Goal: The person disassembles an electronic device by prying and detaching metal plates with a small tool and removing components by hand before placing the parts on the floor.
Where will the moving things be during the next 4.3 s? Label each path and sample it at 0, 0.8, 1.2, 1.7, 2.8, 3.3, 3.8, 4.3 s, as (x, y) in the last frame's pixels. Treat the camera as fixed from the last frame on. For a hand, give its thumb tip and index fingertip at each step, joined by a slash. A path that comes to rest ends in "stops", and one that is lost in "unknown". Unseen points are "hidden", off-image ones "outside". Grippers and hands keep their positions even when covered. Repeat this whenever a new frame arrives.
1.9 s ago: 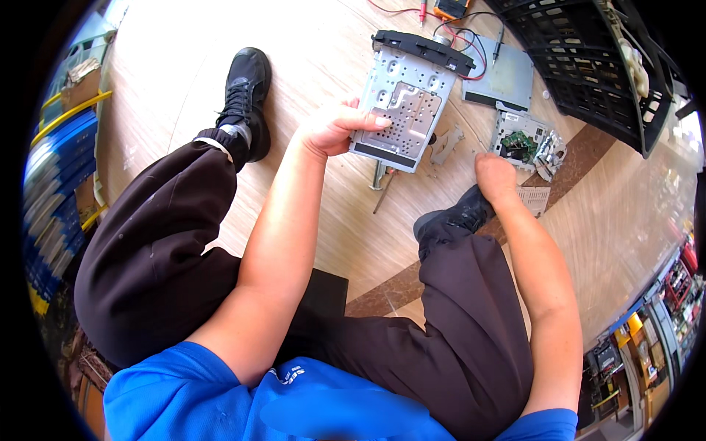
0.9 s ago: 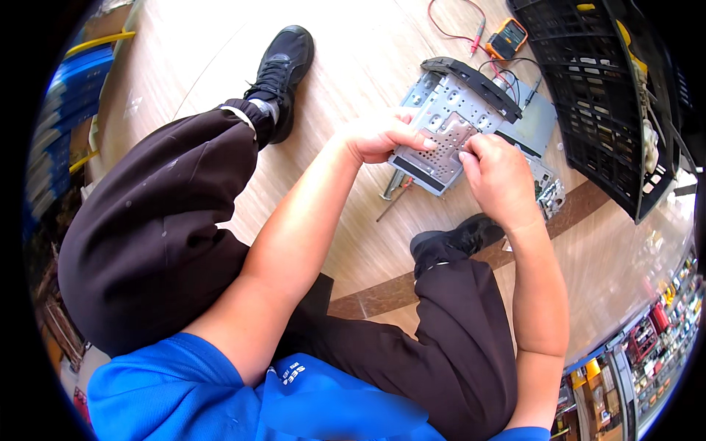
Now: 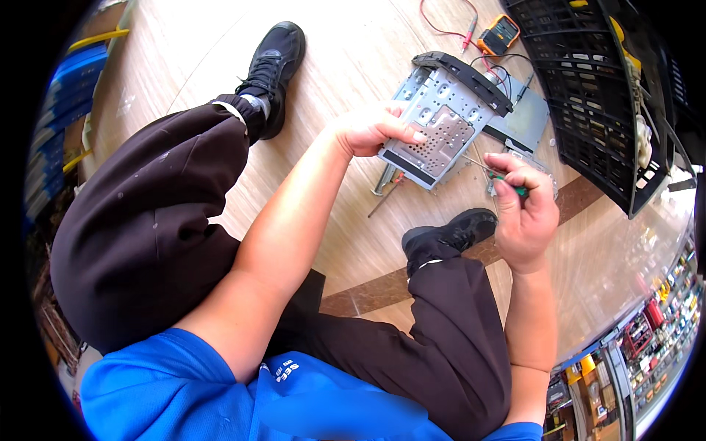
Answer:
green-handled screwdriver: (499, 176) (469, 157) (462, 162) (471, 166) stops
right hand: (500, 173)/(509, 169) (475, 169)/(483, 156) (463, 182)/(470, 163) (478, 172)/(477, 139) (477, 169)/(481, 132) (469, 173)/(475, 138) (481, 173)/(484, 139) (477, 165)/(479, 137)

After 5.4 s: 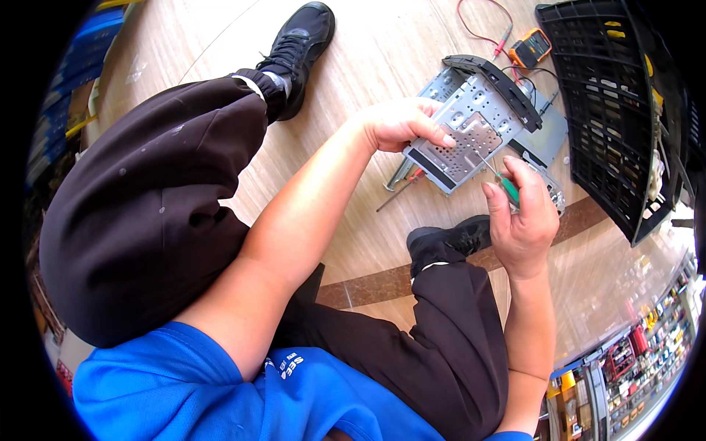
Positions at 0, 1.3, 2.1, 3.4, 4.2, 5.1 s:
left hand: (451, 142)/(468, 132) (449, 138)/(461, 129) (441, 133)/(453, 120) (444, 133)/(459, 123) stops
right hand: (492, 177)/(508, 158) (483, 160)/(486, 156) (485, 195)/(483, 192) (497, 173)/(499, 172) (474, 178)/(476, 172) (475, 178)/(478, 176)

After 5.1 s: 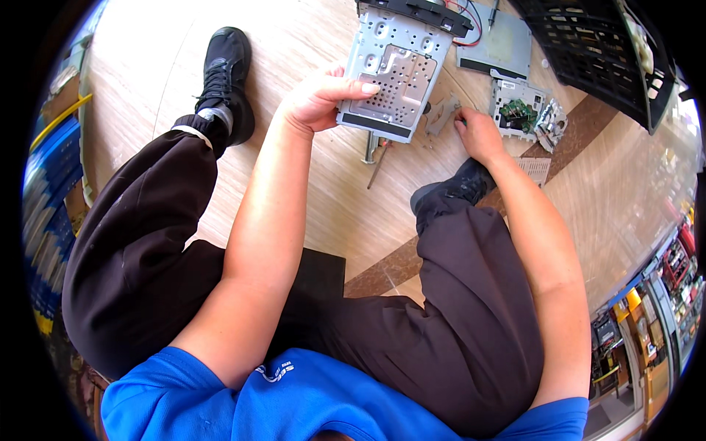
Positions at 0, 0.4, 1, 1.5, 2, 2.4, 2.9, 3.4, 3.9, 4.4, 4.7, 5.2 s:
green-handled screwdriver: hidden hidden hidden hidden (466, 104) (445, 93) (452, 83) (485, 107) (461, 108) (457, 109) (433, 98) (432, 103)
right hand: (456, 119)/(460, 115) (455, 121)/(457, 117) (439, 141)/(437, 139) (439, 140)/(440, 136) (443, 99)/(443, 95) (427, 89)/(433, 86) (429, 85)/(443, 79) (478, 110)/(483, 87) (455, 118)/(462, 103) (449, 120)/(457, 101) (444, 118)/(435, 96) (445, 109)/(434, 84)

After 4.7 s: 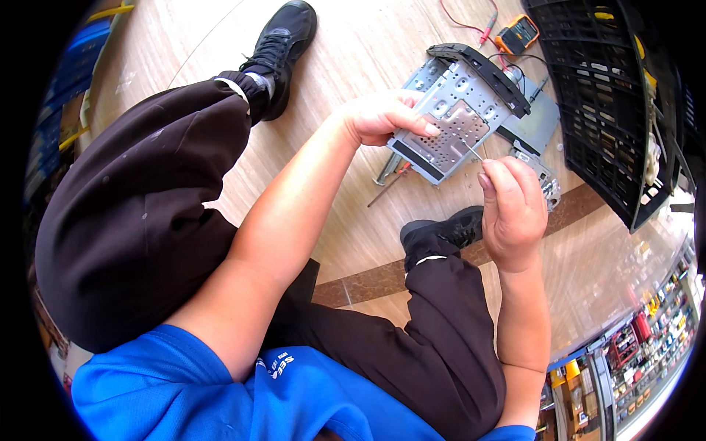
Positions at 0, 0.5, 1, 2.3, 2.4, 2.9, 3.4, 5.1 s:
silver car stereo with black faceplate: (458, 114) (454, 113) (454, 112) (449, 111) (451, 113) (459, 106) (453, 107) (453, 131)
green-handled screwdriver: (481, 160) (480, 164) (471, 153) (484, 154) (488, 153) (495, 175) (520, 171) (603, 419)
left hand: (436, 129)/(453, 119) (437, 130)/(456, 118) (437, 132)/(458, 121) (450, 128)/(465, 117) (455, 132)/(469, 117) (458, 126)/(448, 109) (456, 109)/(442, 96) unknown
right hand: (480, 178)/(487, 161) (485, 171)/(491, 151) (477, 168)/(483, 138) (493, 158)/(496, 142) (494, 161)/(498, 143) (494, 163)/(513, 144) (511, 154)/(529, 149) (594, 430)/(628, 400)

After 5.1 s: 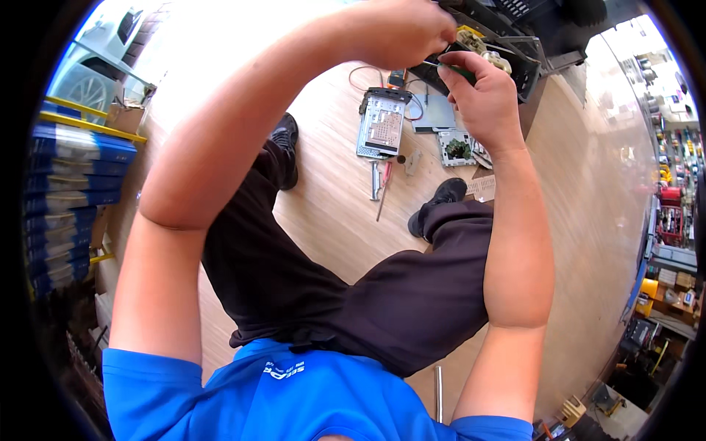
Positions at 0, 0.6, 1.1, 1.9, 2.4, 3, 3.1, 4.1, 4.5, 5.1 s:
green-handled screwdriver: (457, 69) (458, 74) (446, 77) (431, 83) (449, 84) (419, 83) (420, 86) (432, 93) (433, 95) (433, 101)
left hand: (444, 27)/(446, 24) (409, 75)/(422, 77) (398, 78)/(408, 78) (386, 82)/(400, 81) (389, 90)/(392, 81) (386, 84)/(393, 73) (384, 83)/(388, 72) (387, 87)/(388, 86) stops
right hand: (444, 68)/(444, 59) (451, 78)/(450, 67) (437, 81)/(437, 72) (430, 93)/(427, 73) (460, 97)/(457, 80) (438, 94)/(432, 77) (438, 96)/(431, 79) (451, 104)/(443, 83) (451, 104)/(441, 83) (450, 108)/(440, 90)

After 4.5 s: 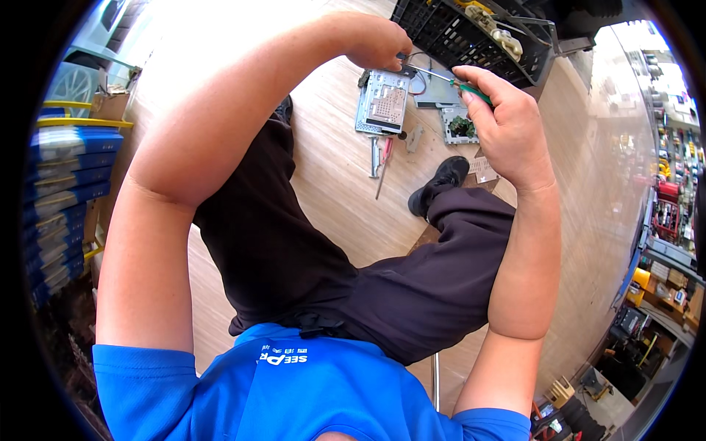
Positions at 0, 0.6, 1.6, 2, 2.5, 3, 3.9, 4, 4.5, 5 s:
green-handled screwdriver: (458, 84) (457, 90) (455, 89) (425, 148) (413, 171) (405, 168) (393, 166) stops
left hand: (393, 65)/(396, 63) (391, 67)/(393, 64) (395, 69)/(396, 67) (395, 66)/(393, 61) (406, 55)/(413, 48) (386, 48)/(394, 41) (412, 65)/(418, 60) (413, 64)/(422, 57) outside unknown
right hand: (473, 92)/(463, 68) (471, 97)/(461, 75) (474, 100)/(461, 79) (472, 104)/(472, 102) (414, 170)/(416, 167) (409, 171)/(406, 172) (534, 72)/(530, 66) (536, 79)/(532, 72) (455, 100)/(461, 85) (465, 103)/(471, 87)

